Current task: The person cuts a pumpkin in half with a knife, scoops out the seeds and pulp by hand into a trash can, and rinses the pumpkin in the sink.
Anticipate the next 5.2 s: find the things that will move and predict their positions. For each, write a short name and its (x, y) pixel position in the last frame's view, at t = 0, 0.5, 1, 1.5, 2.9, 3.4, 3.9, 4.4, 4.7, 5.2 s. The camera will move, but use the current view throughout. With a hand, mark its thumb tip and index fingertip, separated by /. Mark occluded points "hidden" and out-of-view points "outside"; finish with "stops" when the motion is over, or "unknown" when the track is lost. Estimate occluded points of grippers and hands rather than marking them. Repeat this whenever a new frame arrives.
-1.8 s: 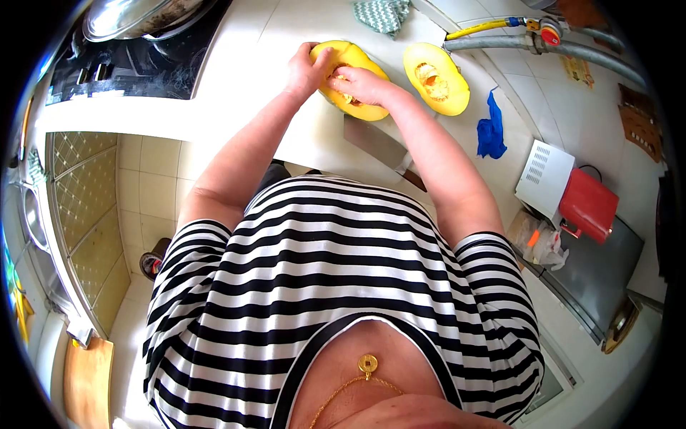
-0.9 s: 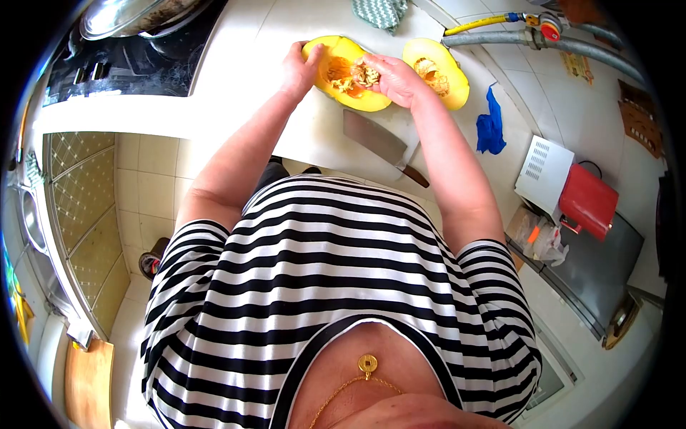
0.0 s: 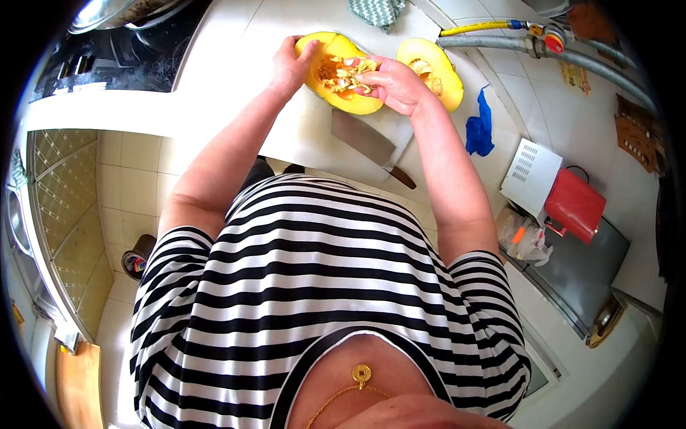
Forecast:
yellow pumpkin half: (340, 73) (339, 73) (339, 72) (345, 71) (346, 81) (347, 86) (256, 147) (152, 289) (139, 317) (127, 321)
clump of pumpkin seeds and pulp: (352, 75) (350, 73) (345, 74) (323, 74) (343, 89) (341, 87) hidden hidden hidden hidden
left hand: (315, 43)/(302, 42) (315, 42)/(302, 41) (314, 42)/(302, 42) (320, 42)/(306, 40) (327, 77)/(317, 56) (339, 96)/(322, 73) (255, 168)/(231, 149) (158, 302)/(155, 288) (145, 326)/(143, 316) (130, 326)/(131, 320)
right hand: (358, 75)/(345, 65) (361, 70)/(346, 61) (356, 74)/(343, 65) (318, 76)/(324, 75) (350, 83)/(339, 83) (347, 82)/(346, 81) (263, 156)/(266, 147) (159, 297)/(161, 284) (145, 322)/(145, 312) (130, 325)/(128, 317)

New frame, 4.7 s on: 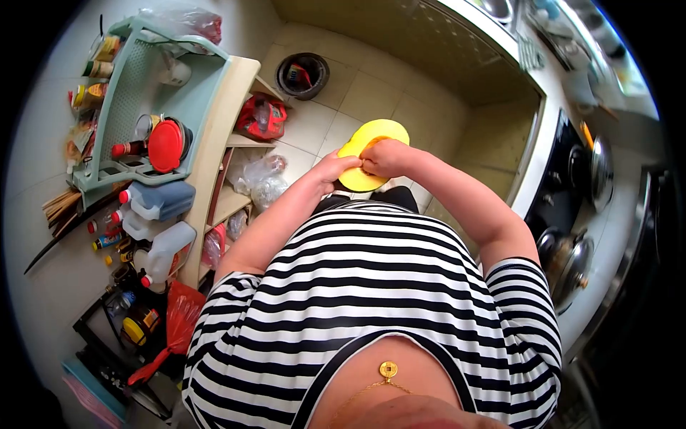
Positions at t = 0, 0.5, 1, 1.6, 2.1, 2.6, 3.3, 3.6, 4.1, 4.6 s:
yellow pumpkin half: (372, 156) (313, 73) (295, 73) (296, 81) (296, 91) (296, 91) (297, 86) (296, 82) (298, 76) (295, 74)
left hand: (362, 162)/(362, 155) (309, 78)/(306, 77) (292, 76)/(287, 82) (294, 84)/(287, 91) (294, 95)/(286, 98) (296, 96)/(289, 98) (297, 91)/(290, 93) (296, 87)/(285, 90) (297, 78)/(284, 85) (294, 79)/(290, 84)
right hand: (365, 164)/(370, 166) (312, 78)/(318, 80) (278, 59)/(284, 61) (293, 63)/(294, 66) (298, 72)/(297, 73) (294, 69)/(299, 75) (328, 74)/(329, 79) (321, 63)/(324, 65) (297, 75)/(298, 76) (296, 74)/(298, 77)

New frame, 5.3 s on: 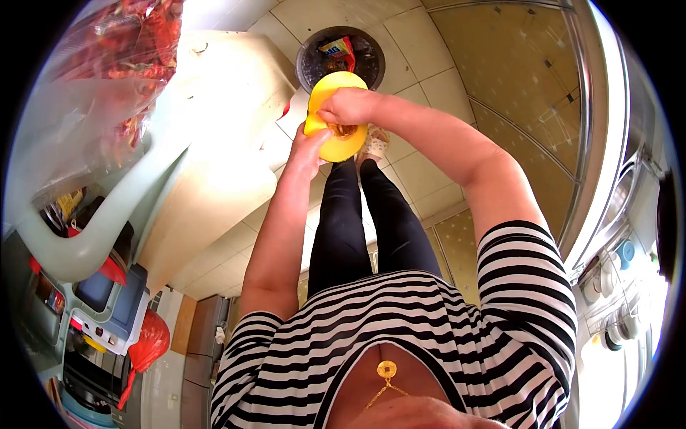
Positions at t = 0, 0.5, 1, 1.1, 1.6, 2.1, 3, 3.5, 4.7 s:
yellow pumpkin half: (338, 117) (329, 120) (325, 113) (326, 111) (323, 95) (331, 95) (328, 111) (328, 108) (329, 97)
left hand: (330, 130)/(319, 118) (322, 133)/(308, 124) (322, 126)/(300, 116) (322, 124)/(299, 113) (323, 111)/(293, 99) (333, 111)/(300, 96) (327, 122)/(304, 116) (326, 120)/(303, 110) (325, 107)/(310, 101)
right hand: (324, 119)/(329, 118) (324, 52)/(328, 58) (332, 70)/(336, 67) (335, 67)/(334, 64) (343, 74)/(349, 72) (335, 101)/(342, 87) (348, 72)/(351, 66) (333, 108)/(327, 96) (346, 106)/(342, 103)

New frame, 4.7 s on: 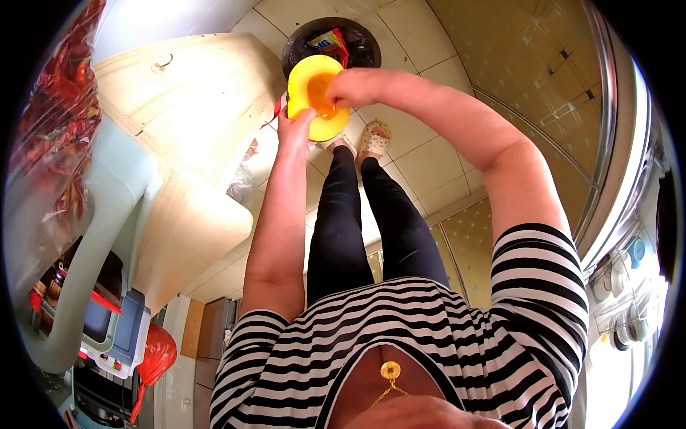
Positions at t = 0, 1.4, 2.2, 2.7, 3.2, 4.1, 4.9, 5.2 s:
yellow pumpkin half: (318, 98) (315, 113) (325, 116) (315, 119) (339, 106) (341, 118) (323, 114) (319, 109)
left hand: (315, 110)/(299, 102) (311, 129)/(294, 123) (319, 133)/(306, 122) (312, 137)/(291, 125) (313, 110)/(289, 95) (339, 135)/(311, 117) (321, 130)/(300, 118) (321, 130)/(289, 109)
right hand: (338, 107)/(333, 104) (322, 54)/(323, 47) (328, 55)/(337, 54) (326, 65)/(334, 66) (364, 109)/(363, 79) (340, 106)/(355, 83) (325, 82)/(335, 73) (319, 126)/(329, 112)

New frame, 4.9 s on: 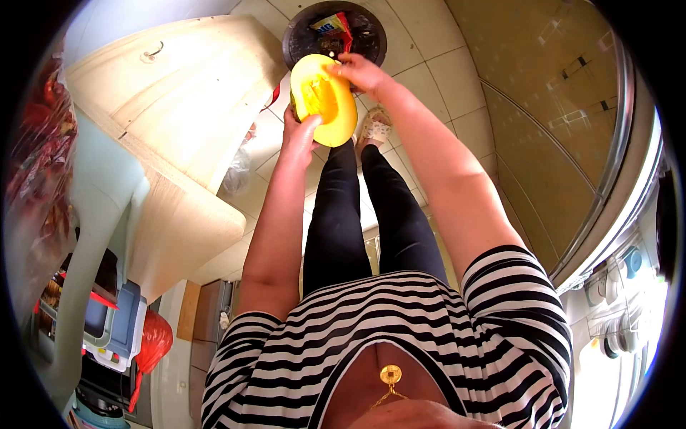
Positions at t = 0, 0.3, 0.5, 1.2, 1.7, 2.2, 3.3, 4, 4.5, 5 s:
yellow pumpkin half: (324, 101) (320, 96) (317, 98) (312, 109) (307, 99) (323, 104) (324, 111) (333, 104) (332, 105) (322, 109)
left hand: (321, 118)/(299, 104) (321, 118)/(288, 95) (320, 118)/(286, 99) (309, 130)/(297, 111) (306, 120)/(280, 103) (328, 126)/(290, 104) (317, 130)/(305, 113) (336, 124)/(305, 104) (332, 122)/(303, 100) (312, 127)/(294, 107)
right hand: (327, 67)/(338, 58) (319, 114)/(330, 99) (320, 106)/(335, 89) (320, 57)/(323, 66) (337, 76)/(325, 80) (324, 87)/(314, 85) (336, 54)/(343, 52) (323, 102)/(320, 102) (327, 93)/(325, 100) (345, 57)/(341, 70)

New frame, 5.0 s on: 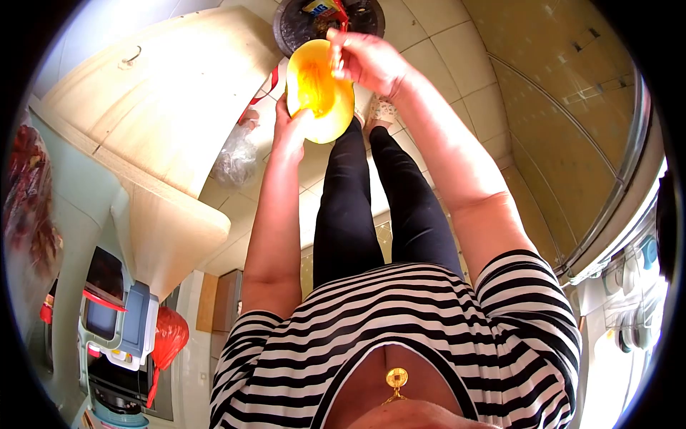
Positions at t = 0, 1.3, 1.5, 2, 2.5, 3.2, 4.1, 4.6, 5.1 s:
yellow pumpkin half: (319, 91) (335, 93) (339, 90) (330, 97) (317, 95) (327, 100) (303, 84) (321, 109) (318, 104)
left hand: (310, 111)/(290, 92) (331, 106)/(303, 89) (336, 107)/(307, 87) (321, 112)/(302, 97) (310, 115)/(288, 97) (314, 120)/(296, 100) (303, 113)/(266, 92) (309, 131)/(301, 110) (307, 127)/(293, 106)
right hand: (334, 34)/(332, 47) (319, 90)/(317, 87) (323, 79)/(322, 79) (338, 51)/(331, 49) (321, 66)/(349, 42) (321, 76)/(336, 45) (311, 106)/(321, 92) (311, 48)/(317, 44) (309, 47)/(310, 31)

